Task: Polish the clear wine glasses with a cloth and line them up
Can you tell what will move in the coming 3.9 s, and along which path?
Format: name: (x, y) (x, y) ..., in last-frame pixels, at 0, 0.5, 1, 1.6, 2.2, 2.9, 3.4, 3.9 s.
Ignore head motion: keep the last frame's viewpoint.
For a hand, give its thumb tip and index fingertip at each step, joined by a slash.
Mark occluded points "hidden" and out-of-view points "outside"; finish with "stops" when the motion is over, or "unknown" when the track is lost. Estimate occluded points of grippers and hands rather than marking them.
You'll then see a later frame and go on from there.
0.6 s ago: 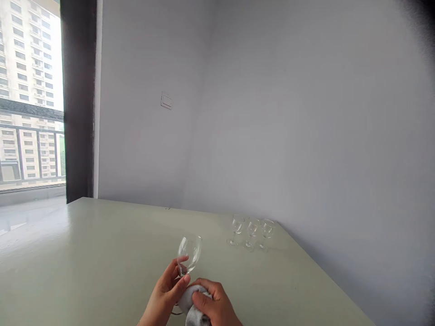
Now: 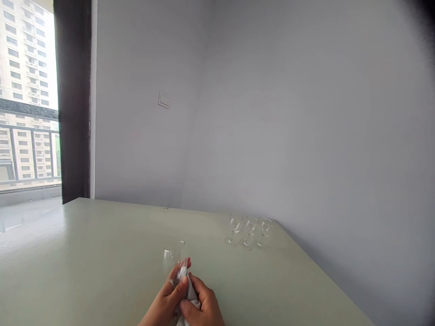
clear wine glass: (176, 266) (169, 261) (165, 259) (171, 257) (162, 259) (153, 247) (170, 257) (160, 268)
light gray cloth: (186, 293) (174, 305) (168, 303) (190, 305) (185, 311) (176, 307) (193, 297) (199, 298)
left hand: (186, 272)/(190, 262) (182, 262)/(184, 267) (176, 261)/(174, 273) (181, 268)/(182, 267) (182, 267)/(181, 267) (168, 254)/(166, 253) (182, 270)/(182, 269) (185, 268)/(184, 267)
right hand: (183, 295)/(182, 276) (180, 314)/(173, 303) outside/(167, 294) (192, 298)/(194, 280) (188, 288)/(187, 286) (181, 298)/(183, 286) (189, 300)/(188, 283) (205, 270)/(191, 278)

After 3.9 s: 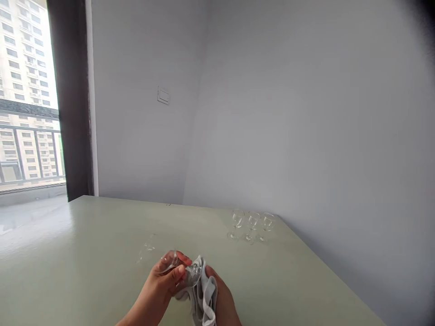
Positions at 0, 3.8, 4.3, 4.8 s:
clear wine glass: (163, 263) (236, 225) stops
clear wine glass: hidden outside (97, 267) (181, 258)
light gray cloth: (203, 291) hidden (186, 306) (205, 282)
left hand: (187, 263)/(187, 262) outside (111, 262)/(106, 258) (192, 265)/(183, 260)

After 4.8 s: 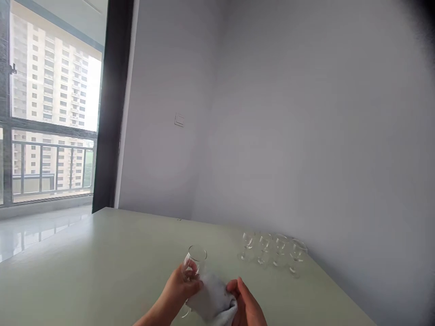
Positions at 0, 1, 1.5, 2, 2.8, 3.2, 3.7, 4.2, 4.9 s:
clear wine glass: (194, 273) (203, 290) (204, 303) (201, 311) (212, 292) (209, 300) (210, 297) (202, 306) (217, 298)
light gray cloth: (216, 302) (213, 309) (211, 313) (211, 320) (218, 309) (218, 310) (218, 309) (222, 301) (219, 284)
left hand: (204, 282)/(195, 275) (185, 288)/(194, 280) (194, 300)/(209, 291) (192, 325)/(203, 305) (194, 287)/(204, 288) (192, 302)/(199, 302) (199, 295)/(195, 301) (197, 318)/outside (211, 296)/(206, 318)

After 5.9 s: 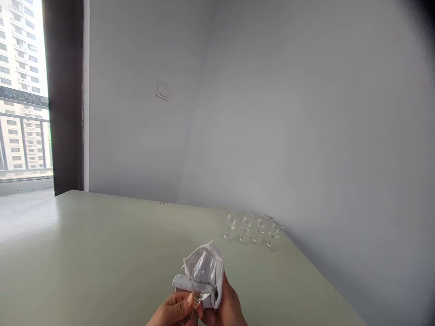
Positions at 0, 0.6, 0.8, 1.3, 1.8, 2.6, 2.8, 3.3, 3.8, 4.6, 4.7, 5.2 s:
clear wine glass: (202, 279) (194, 270) (197, 274) (195, 271) (194, 270) (176, 273) (162, 257) (178, 287) (185, 292) (171, 265) (173, 265) (166, 261)
light gray cloth: (203, 273) (201, 275) (204, 271) (196, 278) (196, 291) (193, 287) (195, 286) (197, 297) outside (186, 306) (183, 322) (194, 307)
left hand: (193, 292)/(200, 317) (188, 282)/(177, 296) (191, 289)/(180, 302) (191, 296)/(192, 304) (192, 286)/(191, 273) (187, 274)/(179, 265) (178, 257)/(168, 251) (193, 292)/(185, 279) (198, 323)/(191, 311) (182, 268)/(180, 275) (182, 270)/(180, 274) (179, 268)/(175, 266)
right hand: (222, 263)/(203, 300) (208, 272)/(198, 268) (209, 273)/(204, 262) (191, 290)/(190, 284) (197, 291)/(186, 297) (189, 297)/(191, 304) (200, 281)/(201, 296) (188, 292)/(189, 292) (185, 312)/outside (191, 323)/(179, 313) (191, 321)/(181, 317) (190, 305)/(187, 307)

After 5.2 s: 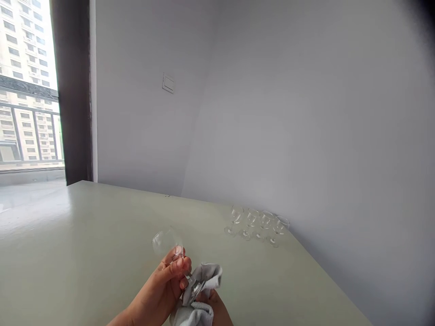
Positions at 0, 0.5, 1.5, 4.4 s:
clear wine glass: (173, 251) (160, 251) (159, 250) (220, 217)
light gray cloth: (199, 295) (198, 293) (209, 288) hidden
left hand: (184, 257)/(181, 256) (183, 252)/(173, 254) (178, 250)/(169, 259) (190, 282)/(193, 276)
right hand: (195, 293)/(191, 294) (203, 276)/(194, 281) (214, 267)/(209, 260) (217, 227)/(218, 226)

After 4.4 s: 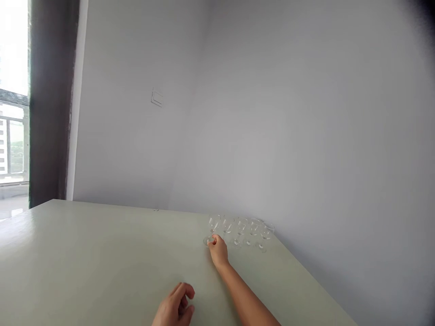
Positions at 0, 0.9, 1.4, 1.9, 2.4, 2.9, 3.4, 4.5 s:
light gray cloth: hidden (180, 314) (179, 301) (178, 289) (307, 298) (250, 293) (191, 288) (172, 246)
left hand: (188, 302)/(191, 294) (174, 266)/(175, 264) (152, 262)/(154, 259) (150, 262)/(151, 259) (150, 264)/(151, 260) (151, 260)/(153, 259) (161, 263)/(163, 263) (179, 255)/(177, 240)

